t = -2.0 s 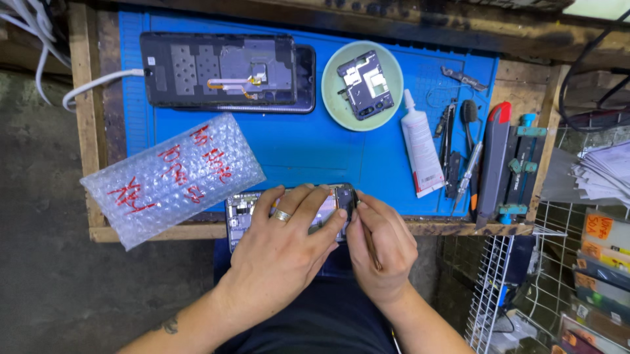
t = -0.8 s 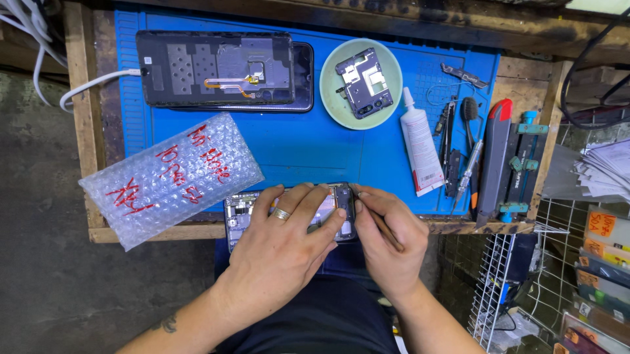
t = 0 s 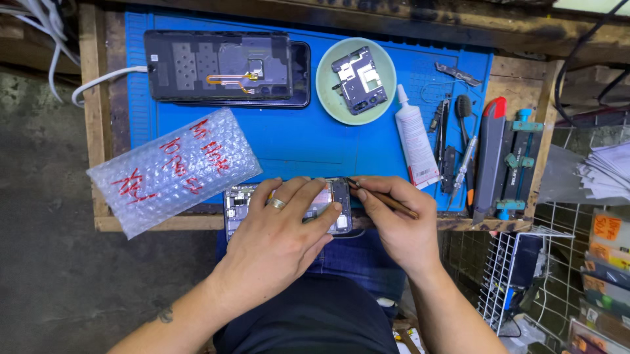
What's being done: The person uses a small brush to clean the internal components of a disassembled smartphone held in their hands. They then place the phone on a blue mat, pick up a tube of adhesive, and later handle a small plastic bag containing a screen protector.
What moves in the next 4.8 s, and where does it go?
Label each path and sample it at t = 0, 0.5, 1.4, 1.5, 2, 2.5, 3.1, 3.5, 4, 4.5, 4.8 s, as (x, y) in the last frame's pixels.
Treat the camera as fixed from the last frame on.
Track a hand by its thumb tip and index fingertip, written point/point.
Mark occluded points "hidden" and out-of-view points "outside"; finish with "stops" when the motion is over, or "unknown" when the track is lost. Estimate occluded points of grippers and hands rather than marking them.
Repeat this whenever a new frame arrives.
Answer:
brown-handled craft knife: (387, 201) (388, 187) (388, 193) (388, 190) (386, 184) (387, 188) (385, 185) (389, 179) (386, 212) (377, 213) (379, 206)
right hand: (364, 195)/(360, 183) (360, 186)/(357, 177) (360, 190)/(355, 180) (360, 189)/(355, 178) (358, 182)/(356, 174) (362, 185)/(359, 176) (357, 183)/(354, 174) (364, 175)/(359, 168) (365, 204)/(364, 193) (356, 199)/(361, 193) (356, 196)/(359, 191)

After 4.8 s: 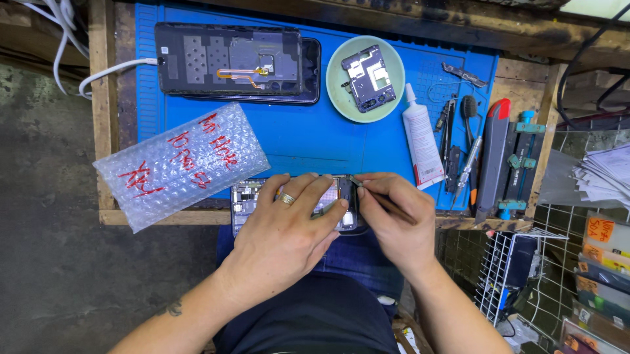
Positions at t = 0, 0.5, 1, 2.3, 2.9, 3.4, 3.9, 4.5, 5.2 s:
opened smartphone chassis: (294, 206) (293, 204) (292, 206) (299, 211) (297, 212) (297, 212) (294, 212) (286, 223) (251, 221)
brown-handled craft knife: (385, 203) (389, 186) (392, 186) (387, 178) (402, 177) (395, 188) (377, 191) (356, 182) (305, 171)
left hand: (331, 235)/(341, 202) (330, 236)/(340, 202) (331, 237)/(339, 203) (344, 186)/(340, 182) (344, 176)/(338, 172) (268, 268)/(242, 274) (298, 248)/(303, 217) (271, 251)/(290, 233) (241, 251)/(259, 233)
right hand: (362, 193)/(365, 188) (364, 184)/(361, 174) (366, 184)/(362, 176) (363, 178)/(359, 173) (381, 169)/(373, 168) (373, 184)/(370, 176) (365, 191)/(361, 172) (346, 204)/(343, 181) (298, 192)/(279, 167)

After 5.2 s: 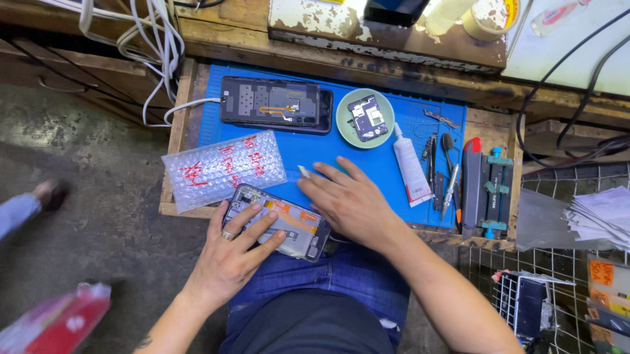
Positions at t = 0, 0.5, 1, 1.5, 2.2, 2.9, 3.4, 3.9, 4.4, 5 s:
opened smartphone chassis: (277, 222) (280, 222) (278, 215) (278, 210) (269, 207) (263, 207) (258, 206) (247, 207) (241, 207) (240, 207)
brown-handled craft knife: (320, 190) (364, 190) (393, 186) hidden hidden (441, 171) stops
small black brush with orange handle: (452, 175) (452, 175) (452, 175) (452, 175) (452, 175) (452, 175) (464, 160) (467, 147) (328, 129) (341, 147)
white and red adhesive tube: (411, 168) (411, 168) (411, 168) (411, 168) (416, 169) (426, 140) stops
left hand: (264, 254)/(281, 235) (268, 252)/(283, 233) (273, 245)/(286, 222) (276, 239)/(286, 216) (270, 237)/(277, 214) (264, 236)/(271, 213) (263, 237)/(261, 206) (256, 236)/(241, 188) (246, 236)/(230, 190) (244, 237)/(229, 192)
right hand: (315, 203)/(301, 181) (360, 204)/(347, 187) (379, 197)/(379, 176) (412, 193)/(403, 161) (416, 217)/(426, 178) (473, 171)/(477, 162) (463, 155)/(467, 154) (471, 131)/(478, 125) (314, 148)/(294, 128) (345, 167)/(311, 154)

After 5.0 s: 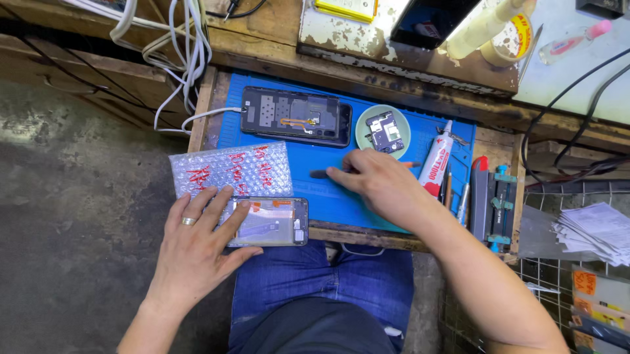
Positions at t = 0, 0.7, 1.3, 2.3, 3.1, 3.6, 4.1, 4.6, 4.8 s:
opened smartphone chassis: (257, 221) (254, 221) (222, 227) (214, 228) (210, 233) (204, 235) stops
small black brush with orange handle: (366, 169) (383, 236) (417, 217) (352, 192) (336, 177) (304, 187) (319, 166) (286, 175) (290, 163)
bubble wrap bag with red writing: (231, 177) (231, 175) (191, 181) (183, 183) (179, 187) (170, 190) (166, 192) stops
left hand: (258, 252)/(245, 204) (251, 254)/(240, 204) (222, 257)/(202, 214) (222, 260)/(197, 215) (217, 266)/(191, 221) (211, 267)/(183, 223) (209, 268)/(180, 224) stops
right hand: (363, 186)/(329, 171) (384, 248)/(372, 214) (410, 219)/(408, 187) (351, 196)/(343, 161) (327, 179)/(321, 146) (297, 189)/(281, 164) (314, 169)/(300, 145) (281, 180)/(256, 161) (281, 165)/(259, 145)

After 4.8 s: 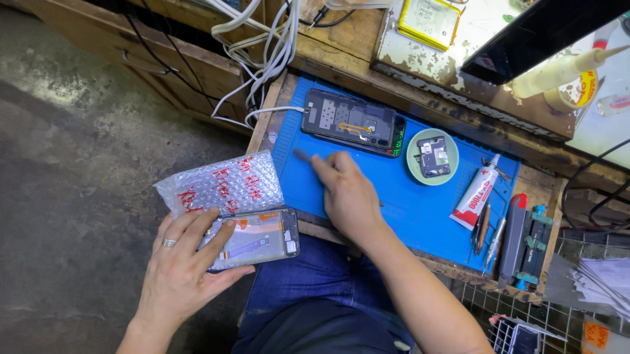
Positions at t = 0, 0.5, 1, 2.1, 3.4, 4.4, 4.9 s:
opened smartphone chassis: (246, 238) (244, 238) (245, 237) (246, 238) (248, 239) (262, 243) (276, 243)
small black brush with orange handle: (341, 179) (352, 182) (359, 220) (373, 205) (357, 209) (453, 252) (404, 220)
bubble wrap bag with red writing: (220, 190) (216, 190) (216, 190) (218, 190) (220, 191) (237, 192) (256, 192)
left hand: (248, 270)/(230, 225) (245, 271)/(227, 224) (245, 269)/(226, 223) (247, 270)/(229, 224) (248, 272)/(231, 226) (259, 274)/(244, 227) (274, 274)/(262, 225)
right hand: (329, 180)/(312, 157) (347, 184)/(324, 160) (351, 226)/(324, 210) (364, 211)/(347, 192) (350, 217)/(325, 199) (430, 265)/(394, 241) (396, 228)/(367, 214)

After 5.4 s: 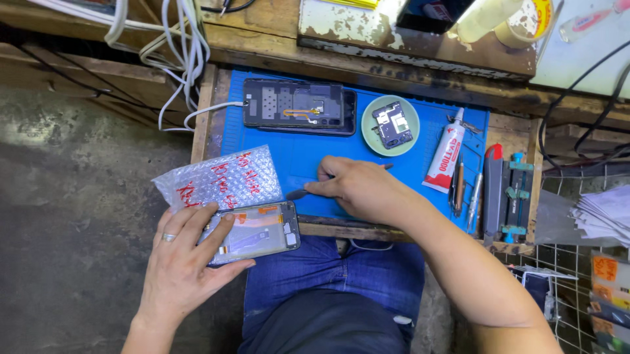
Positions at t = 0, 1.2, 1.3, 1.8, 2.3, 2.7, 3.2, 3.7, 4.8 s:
opened smartphone chassis: (247, 232) (269, 232) (270, 232) stops
small black brush with orange handle: (341, 180) (424, 212) (467, 223) (404, 230) (446, 245) (454, 206) (452, 182) (467, 195) (398, 220)
bubble wrap bag with red writing: (218, 184) (244, 182) (246, 183) (244, 182) (246, 182) stops
left hand: (249, 264)/(229, 217) (266, 263)/(252, 215) (266, 265)/(254, 218) (267, 265)/(251, 217) (269, 263)/(254, 216) stops
right hand: (341, 197)/(311, 190) (422, 227)/(388, 207) (463, 238)/(422, 218) (400, 236)/(374, 202) (434, 246)/(423, 212) (445, 201)/(441, 176) (446, 176)/(439, 151) (456, 196)/(438, 176) (388, 229)/(362, 214)

